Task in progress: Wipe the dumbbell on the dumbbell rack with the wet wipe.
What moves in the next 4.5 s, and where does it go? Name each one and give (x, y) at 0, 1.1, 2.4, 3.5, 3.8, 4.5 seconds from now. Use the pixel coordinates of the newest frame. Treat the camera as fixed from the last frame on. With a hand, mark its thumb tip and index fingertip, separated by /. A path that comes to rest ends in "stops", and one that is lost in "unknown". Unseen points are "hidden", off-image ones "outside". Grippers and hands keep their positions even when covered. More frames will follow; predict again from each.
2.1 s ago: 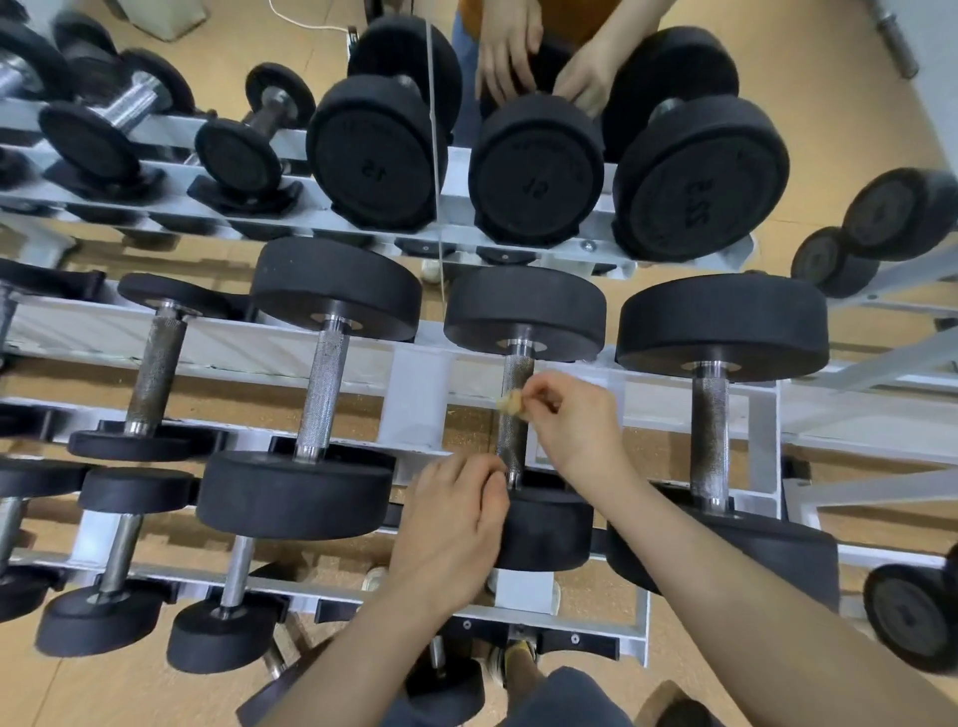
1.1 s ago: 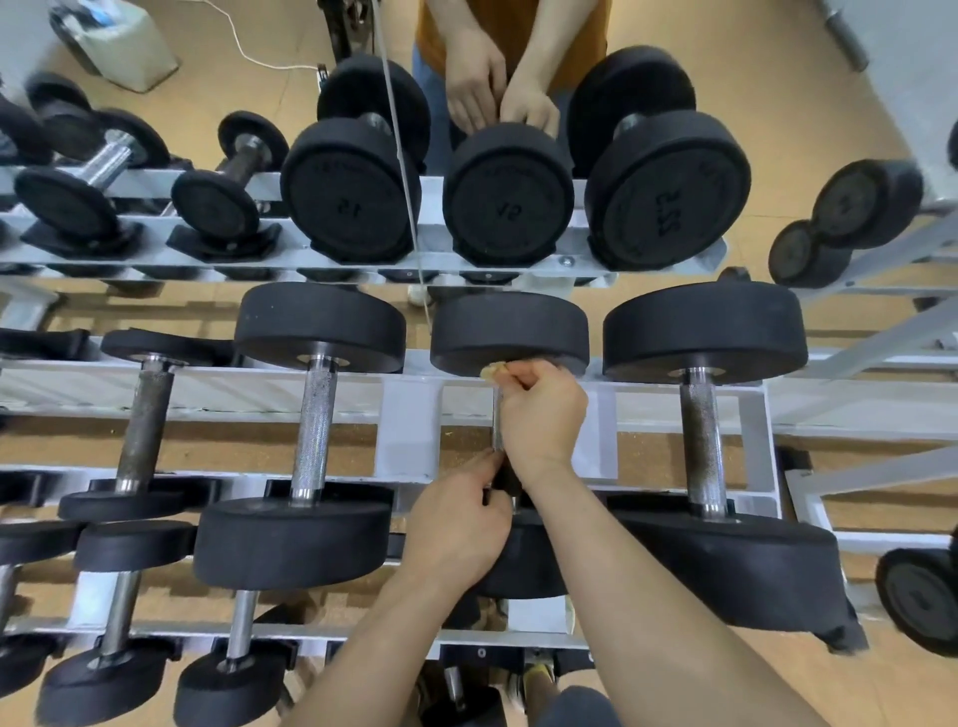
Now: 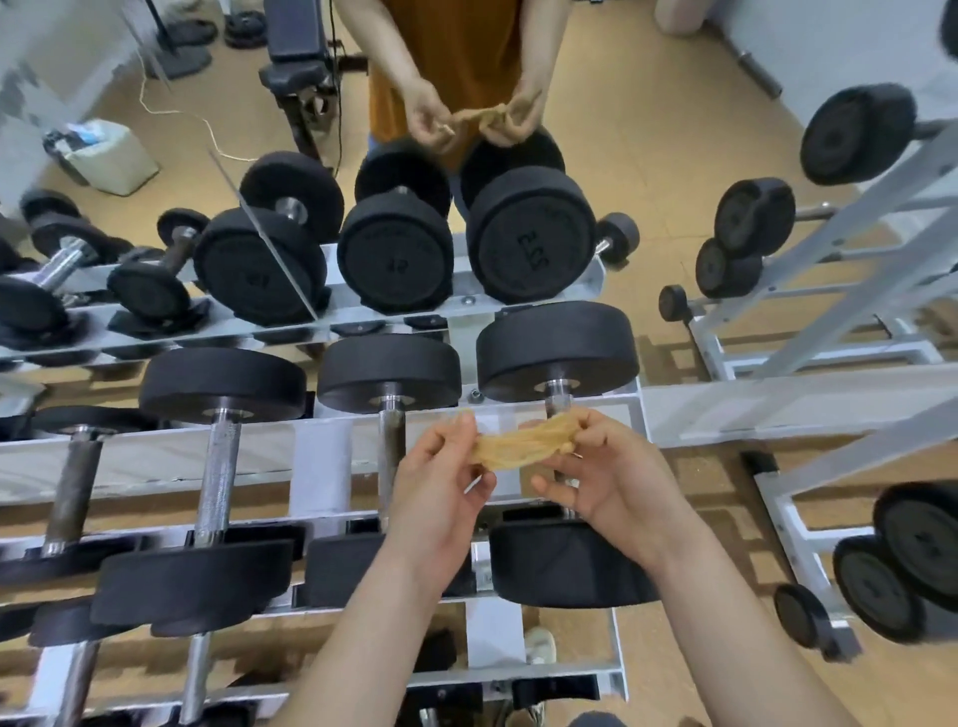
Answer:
yellow-stained wet wipe: (524, 442) (554, 446) (587, 505) (584, 485) (580, 493) (567, 404)
left hand: (474, 416)/(484, 424) (525, 419)/(505, 416) (564, 503)/(592, 510) (575, 498)/(571, 490) (561, 502)/(563, 504) (567, 500)/(552, 485)
right hand: (562, 435)/(553, 424) (610, 412)/(626, 405) (589, 491)/(606, 505) (586, 476)/(582, 462) (573, 505)/(597, 503) (575, 391)/(572, 393)

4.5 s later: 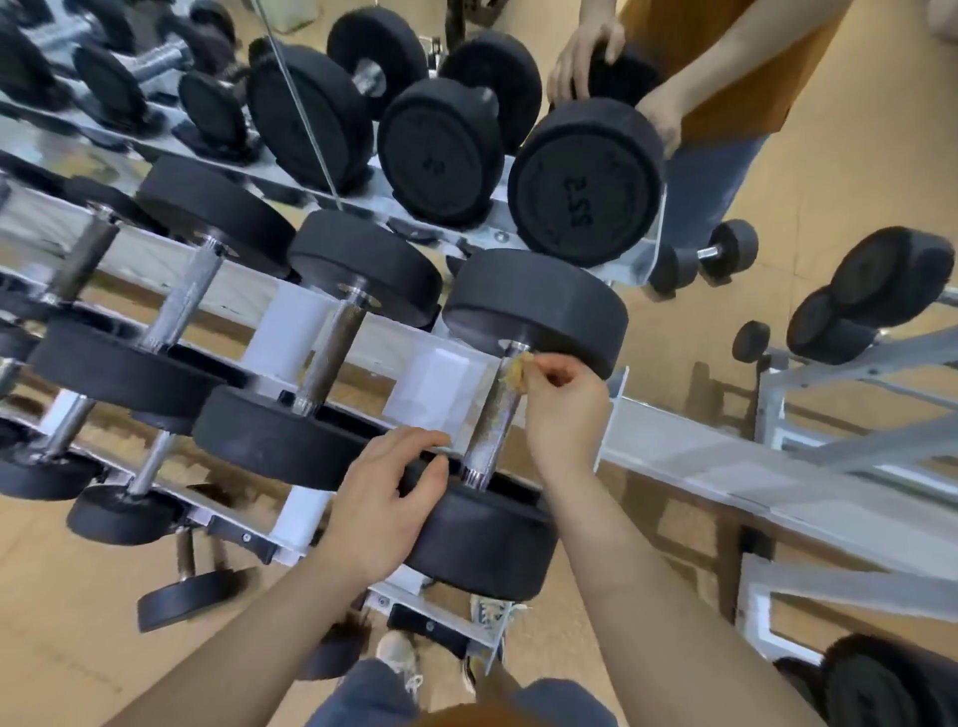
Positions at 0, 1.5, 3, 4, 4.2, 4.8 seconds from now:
yellow-stained wet wipe: (516, 372) (533, 356) (520, 347) (466, 475) (452, 471) (476, 480)
left hand: (443, 458)/(452, 440) (527, 366)/(541, 352) (513, 343)/(507, 374) (453, 465)/(470, 468) (413, 455)/(461, 474) (452, 471)/(438, 471)
right hand: (530, 362)/(527, 363) (524, 380)/(526, 361) (529, 350)/(517, 354) (482, 474)/(465, 472) (466, 463)/(457, 477) (498, 484)/(503, 490)

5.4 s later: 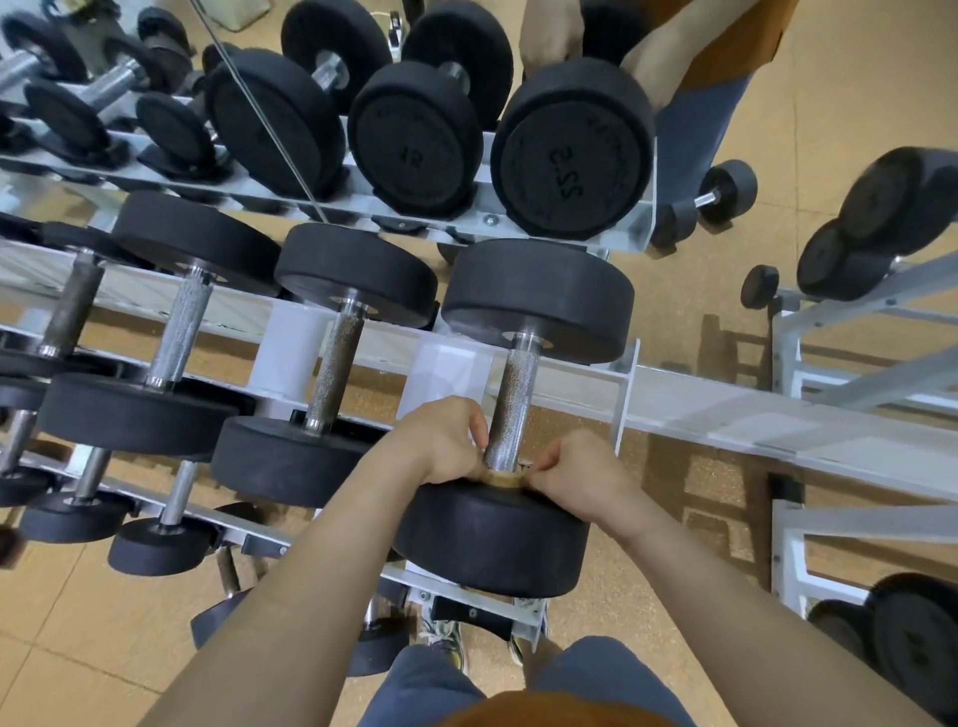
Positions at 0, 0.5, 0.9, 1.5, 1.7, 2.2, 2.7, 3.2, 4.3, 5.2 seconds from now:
yellow-stained wet wipe: (504, 478) (514, 404) (518, 412) (529, 358) (535, 344) (525, 349) (505, 386) (494, 478) (496, 467) (118, 644)
left hand: (486, 475)/(482, 448) (488, 391)/(492, 385) (506, 413)/(497, 415) (522, 366)/(519, 369) (529, 336)/(528, 334) (512, 344)/(523, 347) (488, 419)/(497, 414) (487, 461)/(502, 474) (482, 462)/(481, 486) (47, 624)/(65, 615)
right hand: (527, 476)/(530, 487) (543, 399)/(533, 391) (521, 417)/(522, 425) (535, 365)/(552, 366) (534, 359)/(541, 354) (534, 355)/(527, 339) (521, 381)/(508, 380) (500, 479)/(507, 501) (525, 480)/(516, 484) (95, 582)/(42, 638)

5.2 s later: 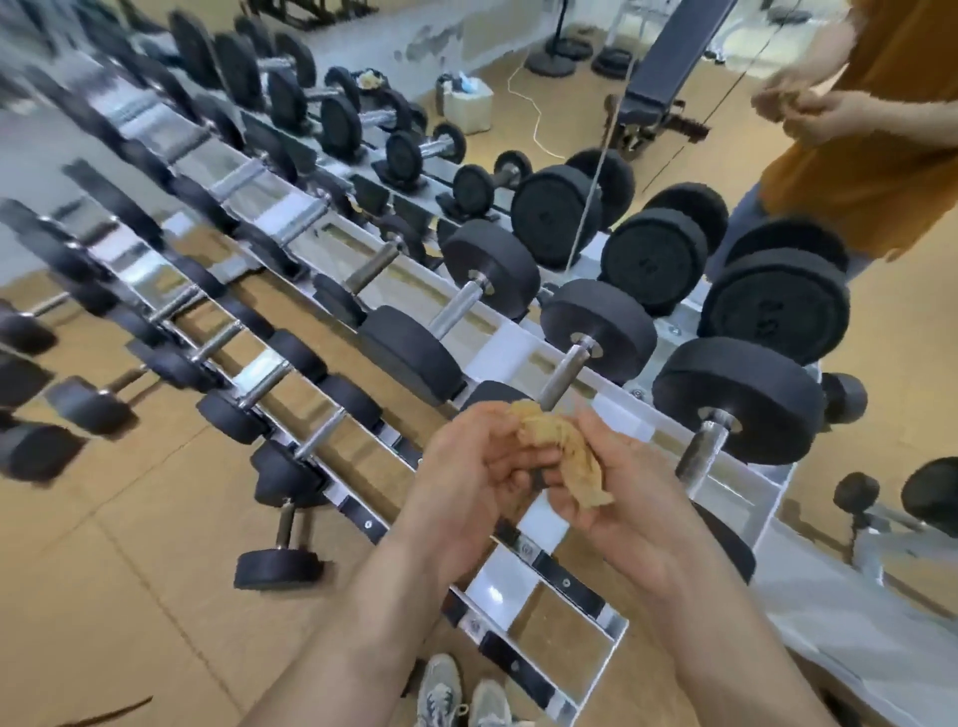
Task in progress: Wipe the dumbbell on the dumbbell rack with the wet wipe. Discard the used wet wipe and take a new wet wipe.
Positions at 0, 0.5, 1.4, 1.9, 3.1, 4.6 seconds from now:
yellow-stained wet wipe: (566, 447) (115, 477) outside outside outside hidden
left hand: (521, 421)/(541, 419) (79, 516)/(48, 521) outside outside outside outside
right hand: (570, 407)/(528, 425) (132, 463)/(127, 437) outside outside outside outside

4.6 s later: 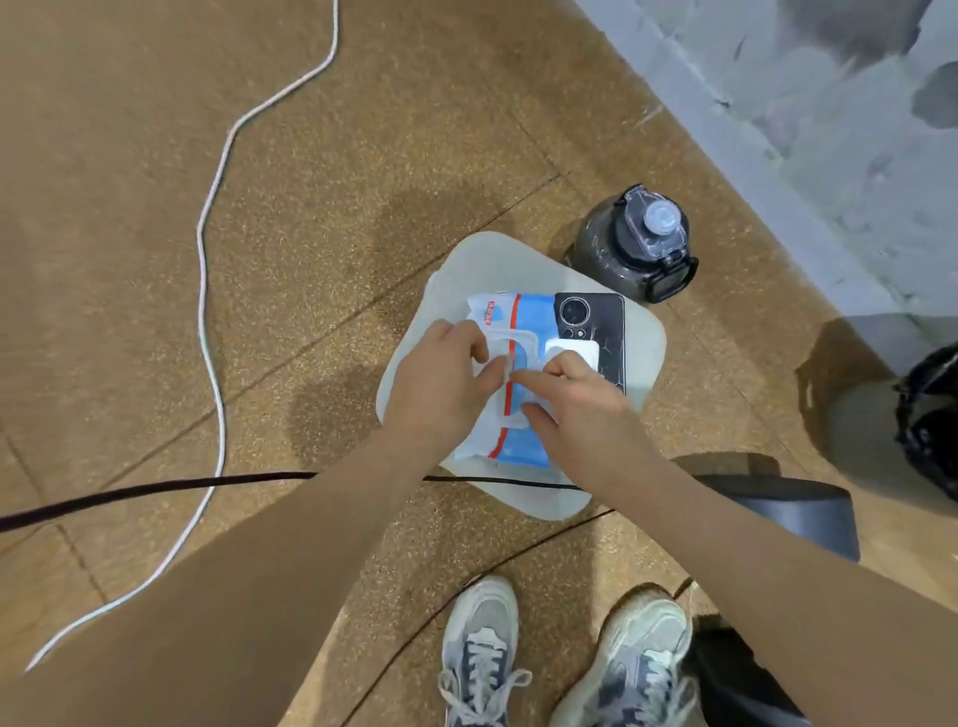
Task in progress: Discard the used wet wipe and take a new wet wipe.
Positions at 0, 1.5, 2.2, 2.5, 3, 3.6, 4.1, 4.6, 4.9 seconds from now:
white wet wipe: hidden (526, 388) (539, 397) (575, 380) (574, 398) (612, 435) (696, 462) (771, 524) (646, 480)
blue and white wet wipe pack: (506, 378) (510, 400) (514, 400) (505, 401) (506, 401) (520, 402) (514, 400) (524, 383) (512, 399)
left hand: (500, 354)/(478, 358) (517, 392)/(510, 377) (513, 395)/(519, 386) (499, 386)/(500, 390) (508, 375)/(496, 384) (517, 405)/(509, 355) (481, 452)/(515, 374) (547, 461)/(559, 414) (486, 474)/(496, 414)
right hand: (530, 406)/(518, 382) (543, 372)/(536, 384) (549, 388)/(545, 406) (634, 382)/(621, 383) (624, 408)/(625, 396) (687, 429)/(674, 418) (710, 456)/(680, 466) (801, 550)/(798, 516) (674, 488)/(678, 476)

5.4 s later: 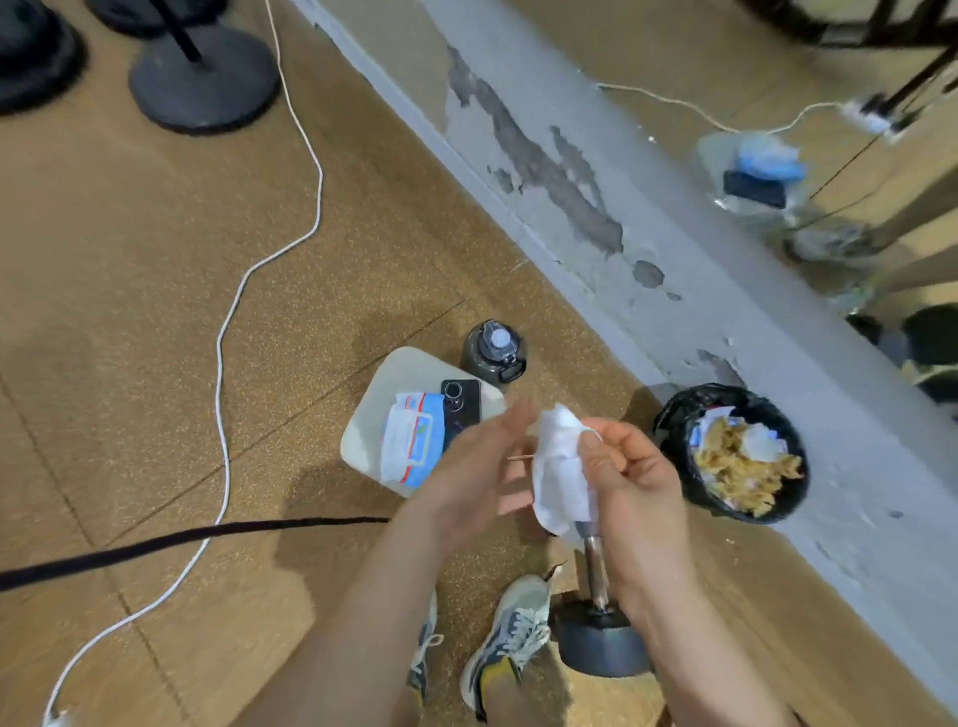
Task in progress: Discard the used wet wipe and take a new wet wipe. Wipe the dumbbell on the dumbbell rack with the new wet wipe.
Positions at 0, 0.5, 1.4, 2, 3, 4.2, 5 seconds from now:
white wet wipe: (560, 469) hidden hidden hidden hidden outside outside

